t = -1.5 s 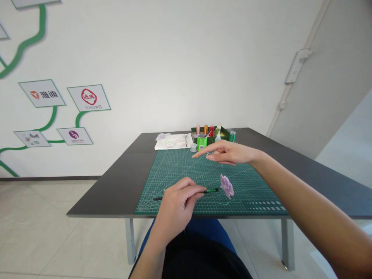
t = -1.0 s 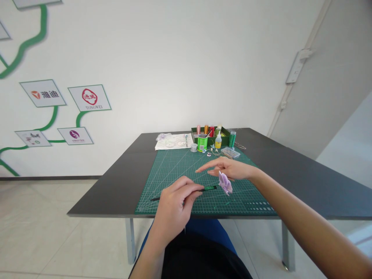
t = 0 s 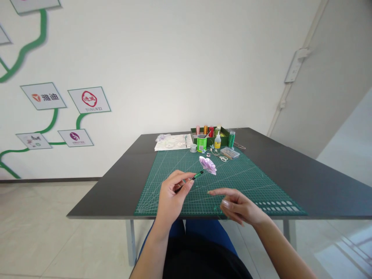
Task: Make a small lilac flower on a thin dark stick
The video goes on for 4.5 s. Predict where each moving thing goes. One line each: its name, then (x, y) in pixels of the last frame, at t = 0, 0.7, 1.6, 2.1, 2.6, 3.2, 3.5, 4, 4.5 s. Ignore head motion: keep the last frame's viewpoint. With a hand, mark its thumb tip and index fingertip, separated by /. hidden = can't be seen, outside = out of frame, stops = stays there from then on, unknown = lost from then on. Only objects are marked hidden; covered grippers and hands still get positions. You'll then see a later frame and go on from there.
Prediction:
lilac flower on a thin dark stick: (198, 175) (201, 178) (207, 184) (216, 189) (228, 193) (220, 163) (226, 153) (223, 151) (217, 153)
thin green thread: hidden (212, 211) (210, 213) (212, 215) (220, 191) hidden hidden hidden hidden
left hand: (193, 181)/(197, 176) (195, 183)/(202, 178) (200, 188)/(201, 189) (203, 190)/(202, 192) (203, 185)/(210, 185) (207, 167)/(203, 170) (198, 160)/(195, 162) (212, 158)/(212, 157) (201, 156)/(201, 159)
right hand: (221, 201)/(206, 196) (219, 188)/(214, 180) (208, 184)/(207, 188) (220, 186)/(215, 188) (223, 190)/(214, 195) (221, 163)/(218, 166) (233, 149)/(229, 152) (228, 147)/(224, 151) (224, 148)/(220, 152)

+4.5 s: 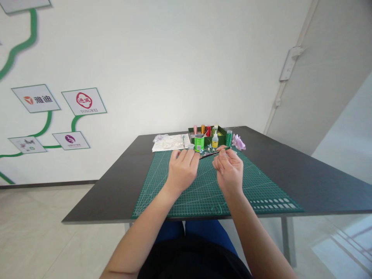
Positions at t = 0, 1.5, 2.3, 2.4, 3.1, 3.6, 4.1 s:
lilac flower on a thin dark stick: (214, 153) (211, 153) (209, 153) (205, 154) (210, 176) (206, 186) (205, 179)
thin green thread: hidden hidden hidden hidden hidden (211, 177) (214, 204)
left hand: (198, 156)/(198, 159) (193, 161)/(196, 160) (202, 158)/(206, 158) (197, 158)/(203, 160) (204, 180)/(208, 183) (194, 187)/(206, 187) (194, 182)/(203, 182)
right hand: (221, 148)/(217, 152) (220, 145)/(216, 152) (211, 150)/(208, 156) (206, 155)/(204, 156) (207, 168)/(205, 172) (209, 174)/(212, 182) (216, 200)/(216, 210)

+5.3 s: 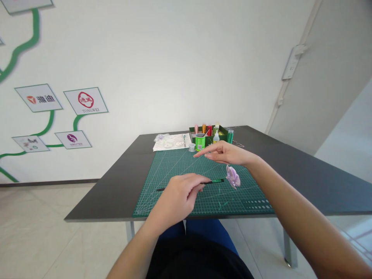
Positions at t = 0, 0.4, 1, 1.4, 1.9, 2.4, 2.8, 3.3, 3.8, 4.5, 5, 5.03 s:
lilac flower on a thin dark stick: (214, 181) (203, 171) (200, 167) (204, 170) (211, 177) (212, 178) (200, 168) (201, 165) (200, 164) (202, 170) (212, 182) (212, 181)
thin green thread: hidden (226, 206) (225, 205) (224, 186) (223, 159) (226, 199) (228, 205) (229, 204) hidden hidden (229, 160) (228, 160)
left hand: (202, 184)/(213, 184) (191, 175)/(201, 173) (189, 171)/(199, 168) (192, 174)/(202, 173) (196, 180)/(209, 178) (198, 181)/(211, 179) (189, 171)/(199, 167) (193, 171)/(199, 166) (192, 171)/(198, 165) (191, 174)/(198, 174) (199, 182)/(209, 184) (199, 182)/(208, 184)
right hand: (205, 159)/(195, 159) (206, 173)/(200, 174) (223, 204)/(214, 210) (238, 212)/(221, 213) (220, 158)/(204, 160) (210, 158)/(200, 161) (212, 185)/(201, 186) (230, 178)/(214, 168) (210, 180)/(205, 163) (229, 194)/(214, 201) (208, 143)/(196, 144) (207, 143)/(195, 144)

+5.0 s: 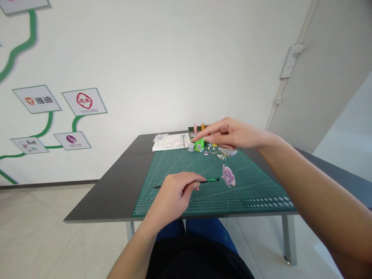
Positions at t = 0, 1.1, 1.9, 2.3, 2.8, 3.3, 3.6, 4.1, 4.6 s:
lilac flower on a thin dark stick: (210, 181) (192, 160) (200, 161) (193, 160) (200, 169) (209, 181) (205, 178) (194, 162) (194, 159)
left hand: (197, 181)/(207, 183) (186, 167)/(190, 160) (192, 168)/(198, 162) (185, 167)/(191, 157) (189, 173)/(197, 173) (196, 183)/(205, 183) (193, 179)/(201, 180) (184, 167)/(192, 163) (185, 167)/(191, 161)
right hand: (205, 142)/(193, 143) (221, 183)/(214, 183) (211, 168)/(207, 162) (205, 178)/(193, 176) (230, 180)/(211, 181) (203, 139)/(192, 137) (199, 156)/(192, 156) (208, 186)/(200, 186) (248, 157)/(246, 157)

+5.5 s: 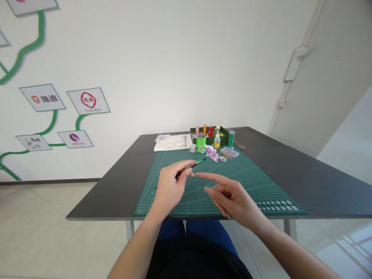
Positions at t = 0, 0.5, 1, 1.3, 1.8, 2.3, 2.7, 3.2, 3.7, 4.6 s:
lilac flower on a thin dark stick: (199, 162) (204, 169) (215, 182) (212, 180) (200, 167) (200, 161) (204, 163) (200, 163) (207, 173) (207, 172)
thin green thread: hidden hidden (220, 165) (222, 181) (225, 196) hidden hidden hidden hidden hidden
left hand: (190, 169)/(197, 163) (193, 173)/(201, 172) (205, 184)/(214, 184) (202, 182)/(210, 182) (191, 172)/(198, 168) (192, 169)/(197, 163) (196, 169)/(202, 163) (191, 168)/(198, 164) (197, 174)/(207, 174) (196, 174)/(204, 175)
right hand: (203, 186)/(194, 174) (226, 193)/(211, 197) (203, 138)/(193, 137) (204, 160)/(198, 161) (222, 179)/(216, 180) unknown

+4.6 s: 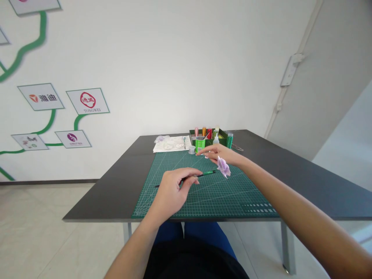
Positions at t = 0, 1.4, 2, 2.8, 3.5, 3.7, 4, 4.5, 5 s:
lilac flower on a thin dark stick: (206, 174) (198, 161) (198, 164) (209, 177) (202, 168) (198, 166) (202, 167) (207, 169) (210, 170)
thin green thread: hidden hidden hidden (214, 164) hidden hidden hidden (233, 176) hidden
left hand: (196, 176)/(203, 176) (194, 168)/(196, 162) (191, 170)/(197, 165) (197, 179)/(206, 180) (193, 173)/(199, 167) (191, 170)/(198, 165) (194, 172)/(201, 167) (198, 173)/(206, 170) (199, 174)/(208, 171)
right hand: (203, 156)/(197, 156) (257, 163)/(253, 160) (207, 179)/(197, 176) (200, 136)/(191, 138) (202, 170)/(197, 171) (209, 180)/(203, 183) (226, 178)/(221, 180) (250, 169)/(248, 171) (214, 182)/(206, 170)

